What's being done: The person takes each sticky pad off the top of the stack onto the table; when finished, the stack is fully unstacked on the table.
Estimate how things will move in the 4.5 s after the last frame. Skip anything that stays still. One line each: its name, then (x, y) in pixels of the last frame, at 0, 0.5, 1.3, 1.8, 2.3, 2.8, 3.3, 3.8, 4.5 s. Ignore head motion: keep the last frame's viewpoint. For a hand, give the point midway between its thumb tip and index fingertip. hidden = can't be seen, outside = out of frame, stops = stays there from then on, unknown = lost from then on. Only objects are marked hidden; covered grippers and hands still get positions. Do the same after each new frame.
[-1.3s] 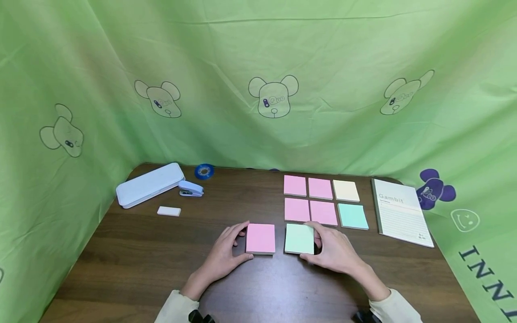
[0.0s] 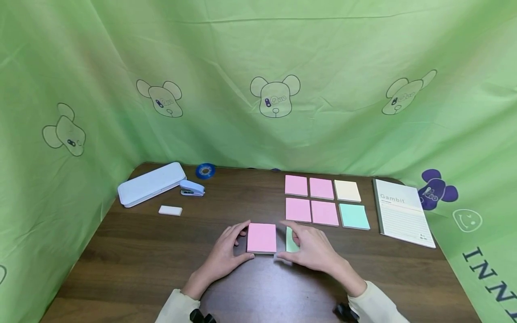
pink sticky pad: (262, 238) (262, 237) (292, 237) (316, 241) (332, 241) stops
right hand: (281, 240) (272, 242) (302, 242) (326, 246) (342, 246) (339, 249) (320, 242) (292, 242) (275, 244)

